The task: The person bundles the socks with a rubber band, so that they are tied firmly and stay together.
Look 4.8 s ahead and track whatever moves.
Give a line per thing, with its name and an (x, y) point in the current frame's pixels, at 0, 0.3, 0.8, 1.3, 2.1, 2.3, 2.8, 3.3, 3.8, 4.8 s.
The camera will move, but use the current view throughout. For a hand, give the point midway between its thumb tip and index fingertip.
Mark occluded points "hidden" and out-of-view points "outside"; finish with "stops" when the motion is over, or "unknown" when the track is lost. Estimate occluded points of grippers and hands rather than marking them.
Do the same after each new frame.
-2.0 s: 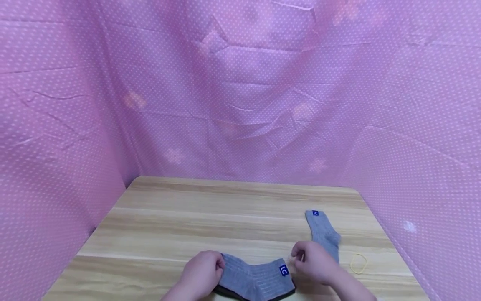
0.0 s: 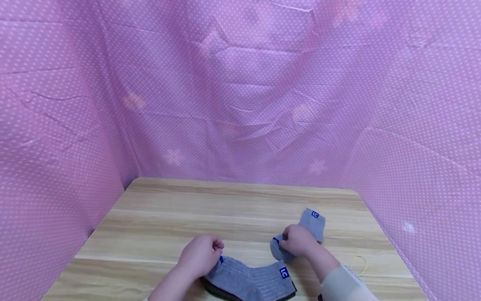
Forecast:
gray sock with blue logo: (302, 232) (297, 234) (286, 235) (275, 238) (273, 235) (272, 235) (269, 234) (261, 237) (250, 244) (245, 275)
left hand: (219, 248) (227, 241) (233, 238) (235, 232) (234, 229) (234, 230) (230, 230) (224, 231) (211, 233) (201, 256)
right hand: (279, 239) (272, 235) (260, 226) (286, 213) (303, 231) (301, 233) (302, 233) (293, 234) (286, 238) (284, 270)

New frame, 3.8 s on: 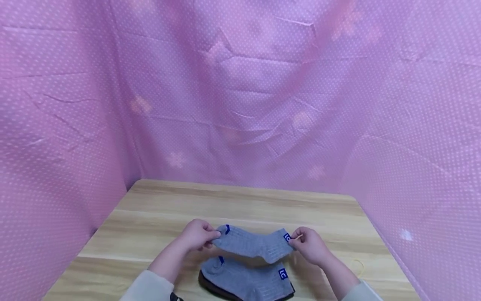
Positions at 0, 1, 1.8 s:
gray sock with blue logo: (254, 246) (248, 275) (251, 280)
left hand: (214, 236) (205, 258) (222, 259)
right hand: (287, 241) (286, 272) (282, 277)

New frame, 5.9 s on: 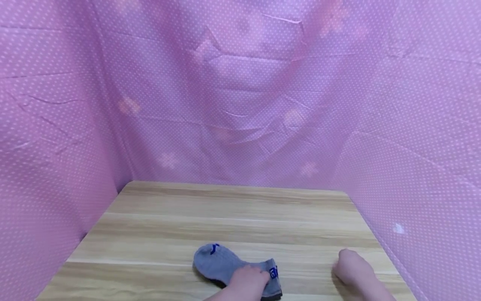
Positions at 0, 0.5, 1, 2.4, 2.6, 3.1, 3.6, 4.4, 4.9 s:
stack of gray and dark socks: (233, 271) (232, 264) (232, 265) (231, 261) (230, 259) (229, 259) (232, 260) (235, 257) (244, 258)
gray sock with blue logo: (231, 266) (231, 259) (232, 259) (228, 256) (227, 254) (226, 254) (228, 255) (230, 253) (227, 251)
yellow rubber band: hidden (326, 244) (319, 235) (288, 263) (280, 266) (268, 266) (267, 266) (265, 269) (263, 267)
left hand: (263, 289) (256, 295) (258, 294) (254, 277) (254, 270) (254, 269) (257, 270) (263, 266) (256, 261)
right hand: (337, 265) (322, 245) (318, 232) (276, 261) (269, 265) (259, 265) (258, 265) (253, 274) (256, 264)

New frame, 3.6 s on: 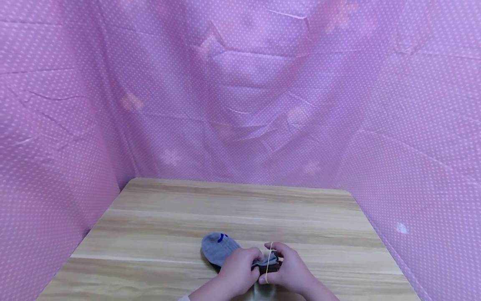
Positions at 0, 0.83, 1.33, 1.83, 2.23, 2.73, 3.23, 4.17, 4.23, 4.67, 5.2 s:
stack of gray and dark socks: (233, 256) (236, 253) (245, 253) (250, 252) (250, 250) (252, 252) (248, 255) (248, 248) (249, 247) (246, 249) (250, 251)
gray sock with blue logo: (229, 251) (232, 249) (228, 247) (226, 246) (228, 242) (233, 244) (236, 249) (229, 245) (228, 243) stops
yellow rubber band: (268, 263) (266, 265) (264, 264) (259, 255) (259, 256) (261, 256) (266, 265) (263, 250) (267, 245) (260, 258) (267, 269)
left hand: (258, 266) (264, 263) (256, 256) (254, 246) (251, 243) (259, 249) (261, 264) (255, 251) (253, 249) (246, 247) (249, 248)
right hand: (258, 261) (254, 269) (257, 260) (253, 254) (258, 261) (258, 262) (263, 275) (269, 243) (272, 239) (259, 256) (263, 278)

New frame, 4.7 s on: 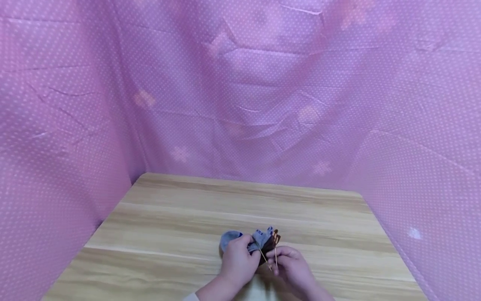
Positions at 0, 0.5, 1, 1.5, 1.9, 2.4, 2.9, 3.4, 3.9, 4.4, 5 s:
stack of gray and dark socks: (255, 249) (259, 252) (258, 250) (259, 249) (261, 250) (262, 250) (260, 248) (266, 255) (266, 256) (262, 245) (252, 238)
gray sock with blue logo: (234, 240) (236, 241) (237, 240) (237, 239) (238, 240) (239, 241) (237, 239) (242, 246) (242, 245) (240, 235) (232, 227)
yellow rubber band: (269, 259) (275, 270) (273, 257) (273, 248) (272, 250) (271, 257) (268, 258) (273, 265) (277, 258) (273, 245) (265, 237)
left hand: (254, 248) (257, 249) (257, 248) (259, 246) (263, 249) (265, 247) (262, 242) (267, 251) (266, 249) (265, 243) (254, 236)
right hand: (268, 257) (271, 279) (271, 264) (276, 257) (271, 253) (271, 264) (263, 274) (271, 279) (277, 265) (274, 257) (283, 257)

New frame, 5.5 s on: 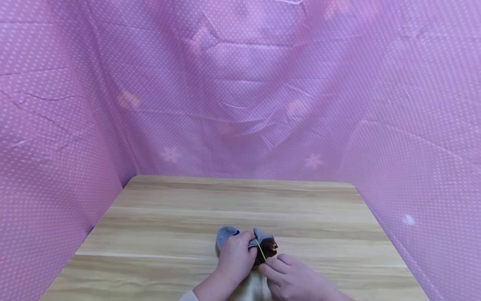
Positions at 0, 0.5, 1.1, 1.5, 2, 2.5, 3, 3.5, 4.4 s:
stack of gray and dark socks: (252, 247) (254, 252) (252, 248) (253, 246) (254, 247) (258, 248) (253, 245) (256, 248) (260, 257)
gray sock with blue logo: (228, 236) (231, 239) (228, 235) (231, 234) (254, 237) (257, 238) (252, 236) (238, 234) (251, 245)
yellow rubber band: (261, 251) (269, 250) (270, 274) (270, 263) (284, 255) (275, 261) (270, 255) (265, 249) (278, 269)
left hand: (251, 243) (253, 247) (251, 241) (251, 242) (249, 242) (249, 243) (247, 240) (256, 246) (277, 273)
right hand: (266, 277) (279, 269) (266, 270) (262, 252) (270, 248) (265, 248) (269, 253) (270, 255) (277, 266)

